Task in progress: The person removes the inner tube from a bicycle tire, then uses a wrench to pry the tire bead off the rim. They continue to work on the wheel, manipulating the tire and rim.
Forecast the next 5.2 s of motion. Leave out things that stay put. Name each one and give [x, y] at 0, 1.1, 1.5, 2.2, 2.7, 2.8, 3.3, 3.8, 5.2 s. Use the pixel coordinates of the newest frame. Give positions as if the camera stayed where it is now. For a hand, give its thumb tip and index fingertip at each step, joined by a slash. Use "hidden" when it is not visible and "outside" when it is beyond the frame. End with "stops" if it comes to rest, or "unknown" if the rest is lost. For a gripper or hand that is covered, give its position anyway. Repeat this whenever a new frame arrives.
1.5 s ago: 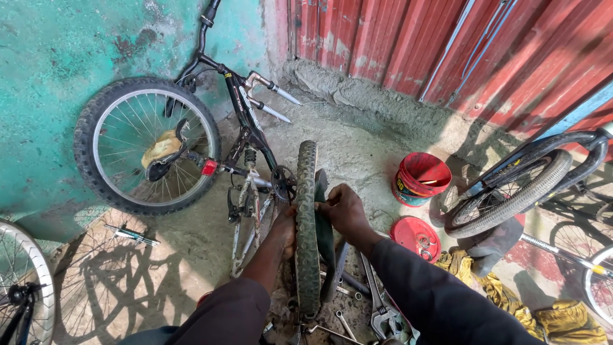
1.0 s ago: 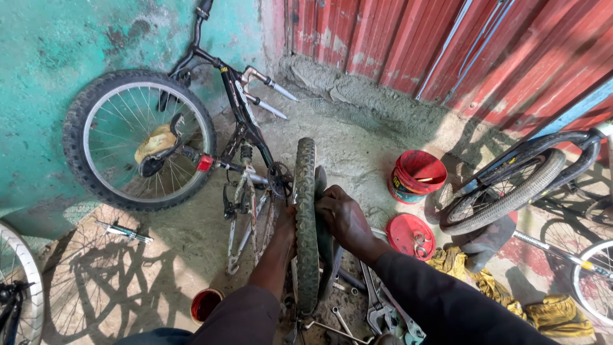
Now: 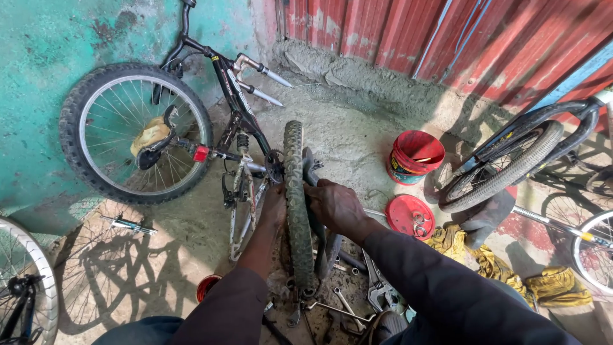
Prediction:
knobby bicycle wheel with tan sidewall: [299, 207] [282, 204] [282, 205] [288, 210] [310, 207] [309, 206] [308, 210] [309, 214] [270, 157]
black rubber inner tube: [322, 220] [312, 202] [307, 201] [308, 196] hidden hidden hidden hidden [308, 125]
left hand: [292, 186]/[292, 180] [266, 192]/[272, 192] [265, 193]/[272, 193] [282, 191]/[290, 188] [294, 184]/[307, 190] [294, 186]/[302, 188] [306, 192]/[316, 196] [311, 198]/[319, 197] [282, 186]/[287, 210]
right hand: [315, 200]/[307, 198] [327, 279]/[327, 279] [297, 260]/[299, 270] [296, 223]/[300, 245] [318, 177]/[325, 187] [322, 180]/[326, 192] [318, 181]/[332, 185] [315, 194]/[327, 193] [201, 238]/[242, 196]

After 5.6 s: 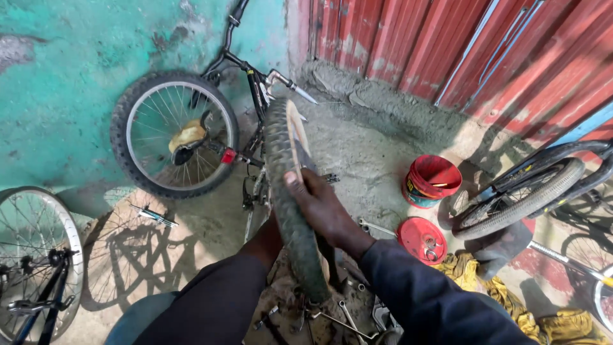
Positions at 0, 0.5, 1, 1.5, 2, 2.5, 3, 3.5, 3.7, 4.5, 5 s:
knobby bicycle wheel with tan sidewall: [295, 196] [312, 221] [298, 214] [296, 220] [294, 215] [292, 214] [279, 218] [287, 216] [288, 216] [286, 215] [292, 222]
black rubber inner tube: [321, 230] [325, 256] [314, 236] [309, 241] [308, 237] [304, 231] [290, 235] [298, 239] [299, 239] [296, 238] [299, 250]
left hand: [286, 184]/[293, 206] [293, 168]/[303, 190] [280, 175]/[280, 186] [284, 182]/[279, 190] [278, 172]/[277, 186] [276, 171]/[273, 193] [255, 182]/[249, 193] [288, 181]/[270, 184] [286, 184]/[271, 185] [282, 185]/[269, 194] [277, 183]/[281, 190]
right hand: [282, 173]/[277, 188] [330, 166]/[313, 176] [301, 188]/[289, 188] [289, 202]/[283, 196] [284, 191]/[277, 188] [281, 185]/[280, 192] [267, 195]/[263, 201] [281, 190]/[274, 194] [281, 186]/[274, 190] [278, 192]/[272, 199] [289, 204]/[283, 206]

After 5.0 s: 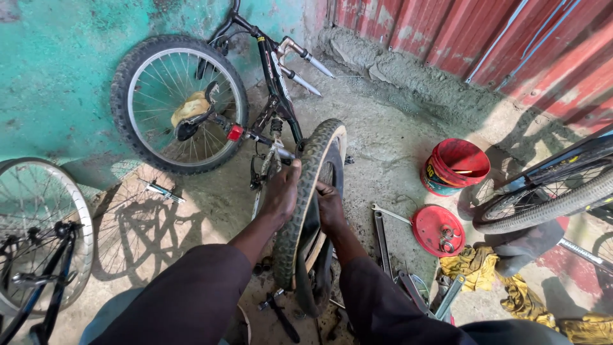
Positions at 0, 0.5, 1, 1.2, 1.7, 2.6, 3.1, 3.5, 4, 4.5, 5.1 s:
knobby bicycle wheel with tan sidewall: [309, 205] [308, 212] [314, 206] [323, 166] [341, 204] [340, 213] stops
black rubber inner tube: [316, 235] [317, 243] [329, 235] [341, 192] [355, 218] [362, 217] [345, 188] [346, 197] [347, 199] [347, 205] [349, 206]
left hand: [297, 162]/[300, 170] [292, 179]/[291, 198] [302, 163]/[305, 185] [280, 133]/[287, 148] [281, 197]/[292, 203] [278, 231]/[291, 228] stops
right hand: [308, 185]/[301, 186] [320, 202]/[320, 201] [371, 204]/[370, 202] [373, 212]/[374, 216] [366, 250]/[372, 252] [429, 181]/[425, 186] [316, 253]/[323, 251] [308, 272]/[314, 257] [313, 273]/[316, 256] [323, 268]/[332, 263] [341, 291]/[343, 266]

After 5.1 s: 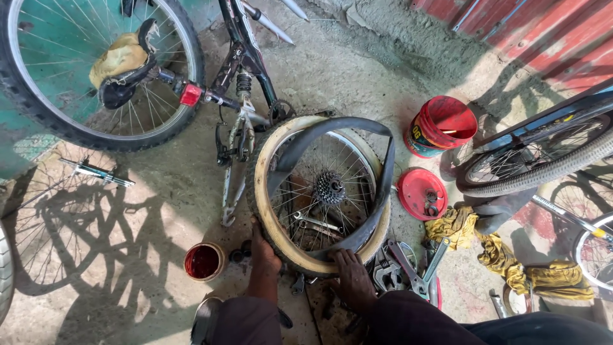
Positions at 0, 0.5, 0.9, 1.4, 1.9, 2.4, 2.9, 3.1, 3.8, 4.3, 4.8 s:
knobby bicycle wheel with tan sidewall: [321, 196] [321, 197] [323, 198] [323, 198] [337, 205] [349, 210] [326, 201] [330, 201] [333, 194] [334, 196] [329, 198]
black rubber inner tube: [333, 186] [335, 187] [337, 190] [337, 187] [350, 189] [375, 198] [362, 197] [366, 196] [370, 196] [370, 195] [362, 194]
left hand: [251, 221]/[268, 216] [252, 220]/[271, 219] [253, 220]/[272, 220] [253, 220]/[272, 219] [264, 214]/[283, 218] [267, 202]/[287, 199] [260, 240]/[286, 228] [269, 240]/[276, 238] [316, 239]/[318, 237] [322, 247]/[333, 232] [312, 249]/[315, 247]
right hand: [330, 282]/[331, 255] [328, 281]/[329, 262] [323, 284]/[324, 270] [347, 231]/[355, 237] [350, 218]/[353, 236] [359, 220]/[350, 238] [317, 218]/[319, 221] [338, 227]/[341, 227] [336, 269]/[345, 237] [332, 245]/[333, 247] [324, 247]/[323, 246]

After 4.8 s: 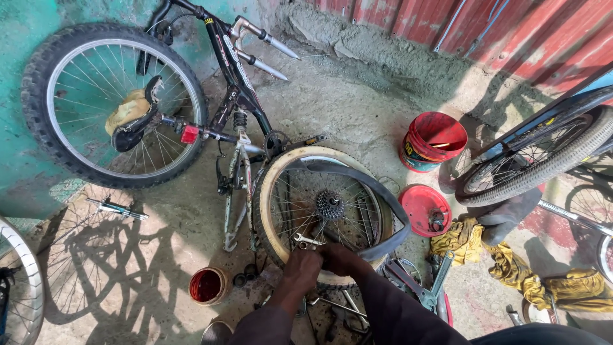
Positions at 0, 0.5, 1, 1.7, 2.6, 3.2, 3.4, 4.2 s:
knobby bicycle wheel with tan sidewall: [323, 217] [325, 215] [325, 220] [339, 229] [330, 219] [324, 212] [324, 211] [324, 217]
black rubber inner tube: [354, 211] [355, 212] [357, 215] [377, 242] [360, 229] [354, 222] [354, 221] [355, 227]
left hand: [309, 267]/[313, 265] [318, 269]/[312, 261] [318, 274]/[306, 285] [287, 249]/[265, 247] [293, 260]/[292, 246] [290, 238]/[300, 230] [285, 240]/[287, 237] [283, 242]/[287, 217]
right hand: [319, 264]/[319, 264] [292, 234]/[283, 238] [333, 232]/[342, 229] [328, 232]/[321, 238] [327, 240]/[327, 230] [294, 236]/[290, 226] [290, 240]/[283, 233] [289, 229]/[284, 231]

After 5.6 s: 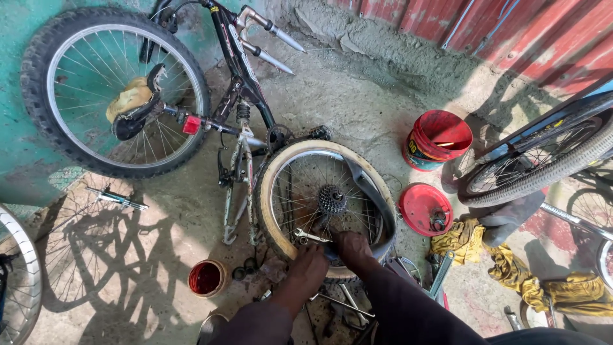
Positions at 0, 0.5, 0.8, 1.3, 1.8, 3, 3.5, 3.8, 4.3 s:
knobby bicycle wheel with tan sidewall: [326, 210] [326, 210] [328, 212] [327, 209] [341, 207] [333, 208] [330, 204] [325, 209] [329, 215]
black rubber inner tube: [366, 217] [368, 216] [370, 219] [365, 216] [377, 224] [369, 237] [366, 234] [360, 238] [363, 243]
left hand: [317, 264]/[315, 265] [318, 265]/[318, 261] [315, 269]/[322, 265] [312, 271]/[325, 258] [303, 241]/[307, 242] [293, 229]/[301, 224] [292, 231]/[294, 225] [280, 221]/[286, 214] [286, 251]/[294, 227]
right hand: [337, 240]/[337, 237] [341, 255]/[335, 258] [336, 266]/[326, 267] [345, 233]/[348, 224] [339, 220]/[340, 232] [300, 227]/[302, 219] [292, 234]/[288, 231] [291, 240]/[286, 235] [283, 205]/[275, 201]

